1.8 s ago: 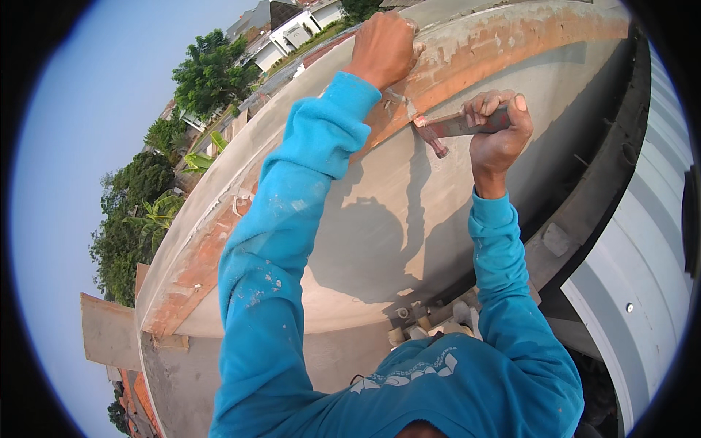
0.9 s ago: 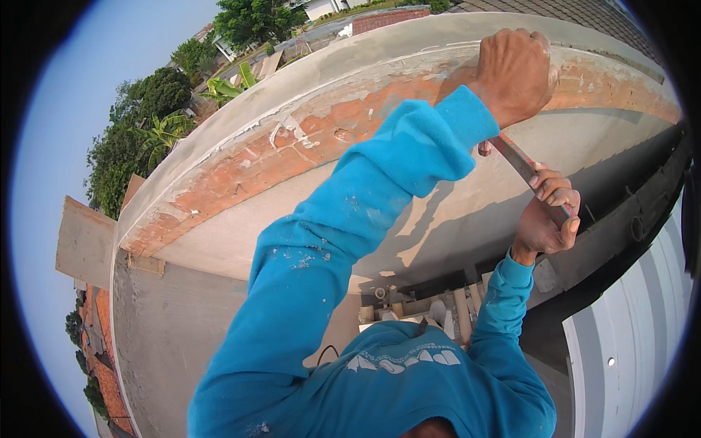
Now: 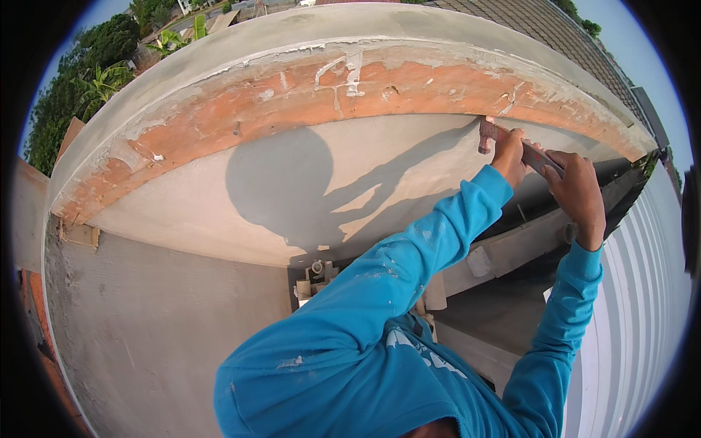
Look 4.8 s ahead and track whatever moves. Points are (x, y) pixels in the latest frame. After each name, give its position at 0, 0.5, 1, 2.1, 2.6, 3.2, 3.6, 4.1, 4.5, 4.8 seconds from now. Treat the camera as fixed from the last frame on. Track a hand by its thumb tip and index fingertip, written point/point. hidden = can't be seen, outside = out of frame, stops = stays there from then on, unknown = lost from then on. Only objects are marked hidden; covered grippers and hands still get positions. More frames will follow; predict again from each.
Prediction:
red claw hammer: (526, 151) (531, 159) (531, 162) (514, 157) (526, 154) (511, 160) (505, 158) (498, 165) (447, 210) (426, 246)
left hand: (521, 129)/(521, 136) (529, 138)/(529, 143) (531, 141)/(532, 148) (519, 143)/(519, 153) (450, 102)/(441, 104) (449, 104)/(442, 102) (447, 105)/(437, 94) (446, 106)/(437, 97) (443, 101)/(442, 100) (455, 98)/(454, 102)
right hand: (547, 170)/(545, 156) (552, 185)/(552, 173) (638, 115)/(630, 89) (504, 191)/(527, 162) (537, 176)/(536, 177) (516, 190)/(521, 188) (511, 192)/(517, 187) (505, 196)/(510, 193) (449, 236)/(452, 239) (423, 257)/(424, 263)

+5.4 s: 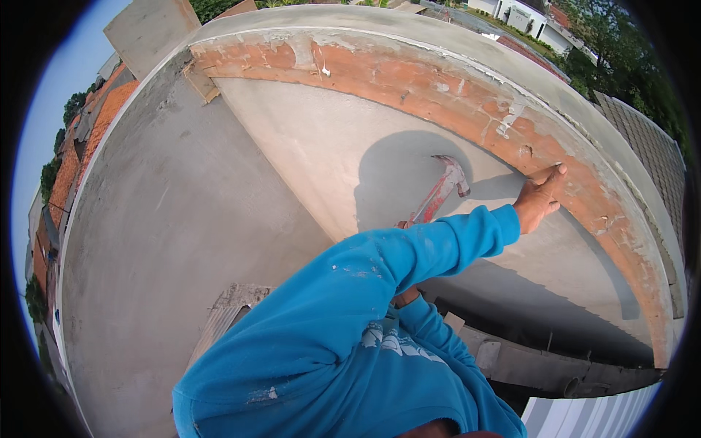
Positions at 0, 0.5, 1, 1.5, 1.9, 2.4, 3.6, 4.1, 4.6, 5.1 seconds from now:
red claw hammer: (434, 201) (416, 178) (413, 183) (429, 197) (420, 189) (385, 145) (379, 154) (407, 180) (369, 151) (291, 118)
long cement-stained orange wooden board: (526, 137) (522, 135) (519, 133) (520, 135) (519, 130) (519, 134) (523, 134) (524, 137) (531, 142) (534, 150)
left hand: (562, 168)/(554, 172) (556, 159)/(550, 172) (557, 158)/(550, 170) (559, 159)/(547, 168) (518, 138)/(518, 156) (520, 139)/(513, 155) (524, 142)/(513, 159) (521, 145)/(511, 165) (528, 143)/(521, 155) (524, 140)/(520, 156)
right hand: (406, 236)/(398, 236) (402, 162)/(404, 163) (397, 164)/(404, 160) (410, 192)/(416, 184) (402, 182)/(407, 177) (365, 122)/(376, 125) (352, 141)/(361, 140) (383, 176)/(385, 177) (349, 134)/(346, 139) (265, 108)/(264, 110)

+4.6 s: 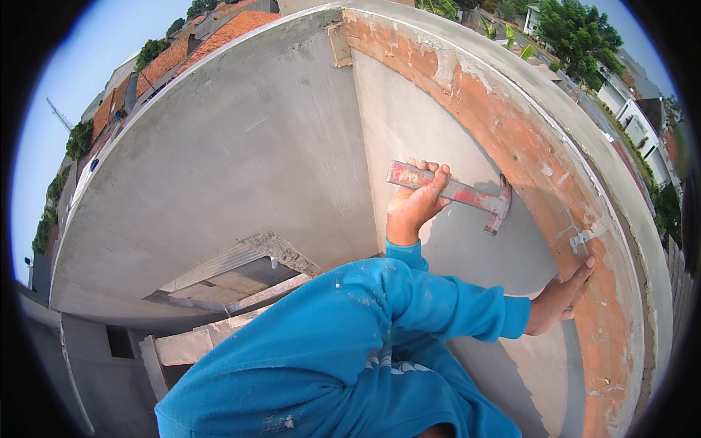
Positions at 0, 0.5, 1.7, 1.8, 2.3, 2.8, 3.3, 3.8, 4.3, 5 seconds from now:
red claw hammer: (456, 192) (403, 125) (405, 141) (408, 141) (392, 139) (370, 102) (358, 90) (354, 85) (343, 70) (337, 76)
long cement-stained orange wooden board: (594, 261) (592, 269) (595, 269) (590, 270) (595, 253) (588, 250) (589, 248) (592, 247) (579, 236) (584, 234)
left hand: (591, 260)/(580, 268) (589, 256)/(579, 268) (580, 251)/(565, 260) (575, 267)/(557, 266) (534, 159)/(540, 117) (520, 148)/(511, 111) (523, 149)/(510, 114) (523, 145)/(509, 111) (524, 148)/(513, 116) (517, 143)/(506, 112)
right hand: (446, 168)/(442, 170) (384, 104)/(382, 105) (384, 126)/(385, 130) (382, 126)/(384, 129) (377, 129)/(379, 133) (354, 87)/(354, 91) (340, 79)/(339, 82) (335, 72)/(338, 75) (322, 55)/(325, 59) (320, 61)/(322, 63)

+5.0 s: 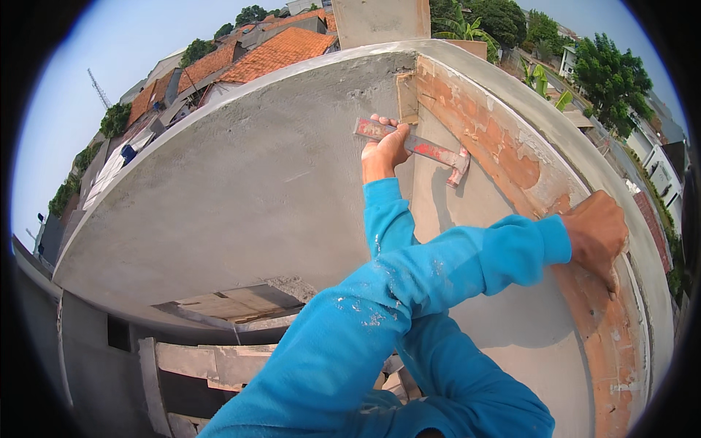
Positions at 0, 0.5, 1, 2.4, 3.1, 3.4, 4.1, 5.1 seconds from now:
red claw hammer: (416, 145) (418, 127) (424, 149) (412, 136) (423, 155) (436, 278) (534, 383) (521, 387)
long cement-stained orange wooden board: (620, 400) (619, 396) (617, 382) (622, 400) (623, 411) (622, 354) (620, 400) (581, 386)
left hand: (601, 295)/(601, 253) (601, 299)/(602, 260) (606, 301)/(608, 266) (605, 301)/(601, 263) (607, 302)/(608, 262) (595, 288)/(599, 250) (604, 294)/(611, 239) (566, 337)/(577, 309)
right hand: (398, 122)/(398, 123) (403, 107)/(399, 107) (414, 123)/(413, 121) (400, 116)/(394, 119) (403, 142)/(403, 146) (419, 276)/(423, 274) (531, 378)/(528, 379) (493, 401)/(498, 399)

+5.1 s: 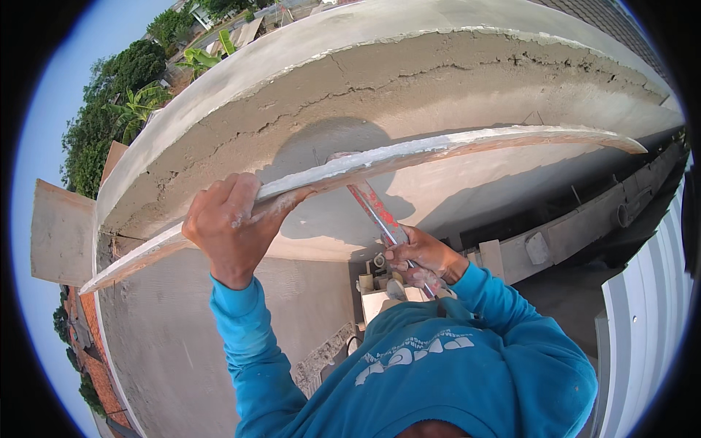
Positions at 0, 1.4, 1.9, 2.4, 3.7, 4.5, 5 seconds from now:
red claw hammer: (383, 219) (398, 282) (460, 271) (472, 264) (516, 258) (499, 274) (500, 276)
long cement-stained orange wooden board: (378, 162) (401, 245) (388, 252) (361, 265) (377, 264) (356, 267) (356, 278)
left hand: (299, 193)/(255, 191) (354, 271)/(328, 272) (340, 283)/(318, 284) (318, 303)/(320, 301) (310, 306)/(246, 317) (274, 290)/(270, 279) (272, 299)/(265, 290)
right hand: (386, 256)/(390, 247) (385, 285)/(387, 286) (477, 267)/(461, 265) (470, 242)/(466, 244) (509, 248)/(505, 252) (505, 260)/(501, 260) (502, 263)/(498, 265)

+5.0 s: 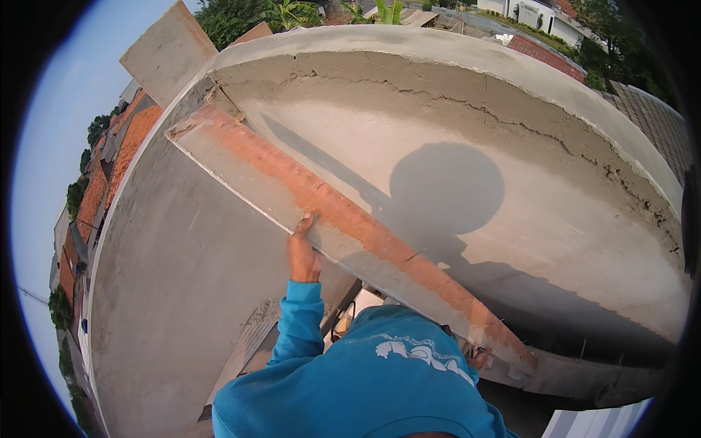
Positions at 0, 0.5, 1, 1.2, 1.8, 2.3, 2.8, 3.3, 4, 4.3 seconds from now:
red claw hammer: (480, 356) (463, 361) (484, 379) (497, 358) (455, 299) (453, 286) (444, 281) (428, 282) (464, 293) (442, 284)
long cement-stained orange wooden board: (378, 261) (384, 261) (383, 257) (378, 251) (373, 249) (380, 254) (373, 248) stops
right hand: (490, 346)/(485, 346) (460, 362)/(469, 361) (473, 373)/(475, 378) (481, 359)/(482, 363) (440, 314)/(450, 314) (433, 297)/(442, 292) (432, 290)/(440, 289) (424, 295)/(432, 294) (437, 294)/(445, 295) (429, 293)/(437, 294)

